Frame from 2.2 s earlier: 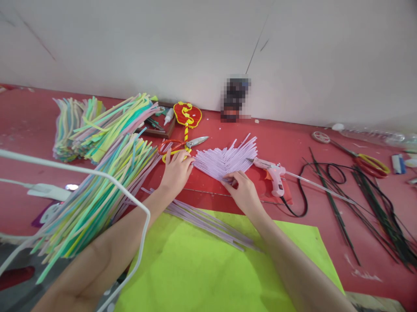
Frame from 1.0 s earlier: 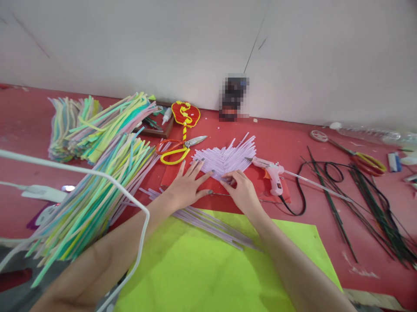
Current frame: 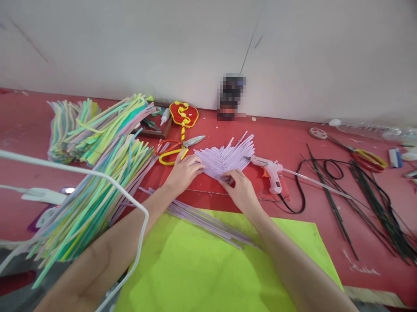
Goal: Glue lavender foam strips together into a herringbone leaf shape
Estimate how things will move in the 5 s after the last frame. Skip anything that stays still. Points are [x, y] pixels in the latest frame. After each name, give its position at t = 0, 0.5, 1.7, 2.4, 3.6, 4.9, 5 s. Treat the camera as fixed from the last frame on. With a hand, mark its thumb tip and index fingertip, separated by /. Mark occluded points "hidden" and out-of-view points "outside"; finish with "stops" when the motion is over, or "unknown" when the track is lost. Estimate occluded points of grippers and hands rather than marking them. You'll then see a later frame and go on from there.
left hand: [203, 169]/[204, 170] [202, 169]/[204, 169] [219, 177]/[219, 177] [220, 177]/[218, 178] [210, 161]/[211, 161] [203, 171]/[205, 168] [200, 168]/[203, 167]

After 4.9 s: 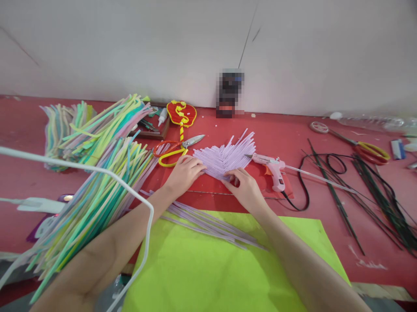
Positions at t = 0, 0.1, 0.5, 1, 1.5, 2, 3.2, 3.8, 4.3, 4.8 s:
left hand: [204, 171]/[206, 169] [201, 169]/[203, 168] [202, 169]/[204, 169] [202, 168]/[203, 167] [202, 168]/[203, 168] [187, 159]/[191, 159] [193, 166]/[194, 163] stops

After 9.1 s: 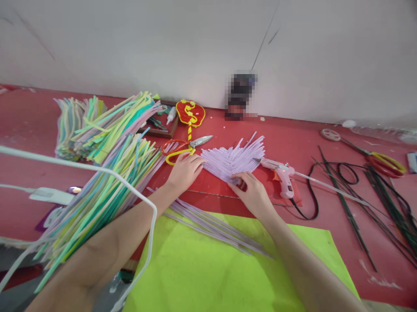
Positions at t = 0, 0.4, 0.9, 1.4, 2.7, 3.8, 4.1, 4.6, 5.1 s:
left hand: [202, 165]/[206, 164] [199, 163]/[205, 162] [194, 160]/[200, 157] [196, 160]/[202, 156] [200, 167]/[211, 161] [199, 168]/[211, 161] [199, 168]/[210, 162] [199, 167]/[210, 161] [194, 164]/[206, 159]

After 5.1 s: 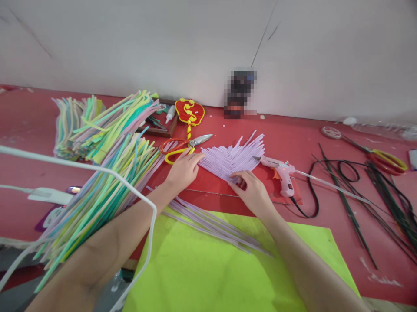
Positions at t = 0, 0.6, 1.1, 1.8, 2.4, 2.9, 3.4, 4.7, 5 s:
pink hot glue gun: [283, 172] [283, 172] [283, 172] [283, 172] [285, 172] [285, 169] hidden [307, 174] [307, 174]
left hand: [194, 163]/[206, 158] [194, 163]/[206, 159] [198, 161]/[202, 156] [197, 158]/[197, 159] [220, 172]/[225, 159] [238, 195]/[239, 178] [235, 190]/[237, 175] [230, 182]/[235, 171] [230, 183]/[235, 171]
right hand: [232, 181]/[232, 180] [232, 182]/[232, 180] [232, 182]/[232, 180] [238, 178]/[238, 175] [278, 173]/[285, 182] [282, 170]/[282, 177] unknown

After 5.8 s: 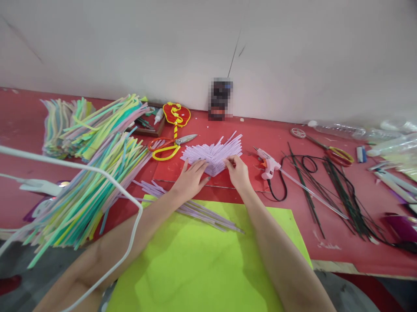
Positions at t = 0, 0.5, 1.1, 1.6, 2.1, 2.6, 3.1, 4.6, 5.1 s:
lavender strip: hidden hidden hidden hidden [206, 209] [208, 203] [210, 160] [207, 169] [206, 169]
lavender strip: hidden hidden hidden hidden [204, 212] [208, 208] [213, 194] [199, 202] [199, 202]
left hand: [207, 177]/[210, 165] [206, 177]/[209, 168] [195, 173]/[200, 171] [197, 174]/[201, 171] [201, 170]/[203, 171] [203, 170]/[205, 169] [206, 170]/[213, 161] [206, 174]/[208, 170] [202, 171]/[202, 170]
right hand: [224, 159]/[226, 162] [231, 162]/[229, 161] [228, 164]/[227, 165] [222, 165]/[221, 166] [203, 204]/[206, 200] [208, 202]/[204, 201] [227, 165]/[228, 166] [224, 167]/[222, 170] [227, 165]/[223, 167]

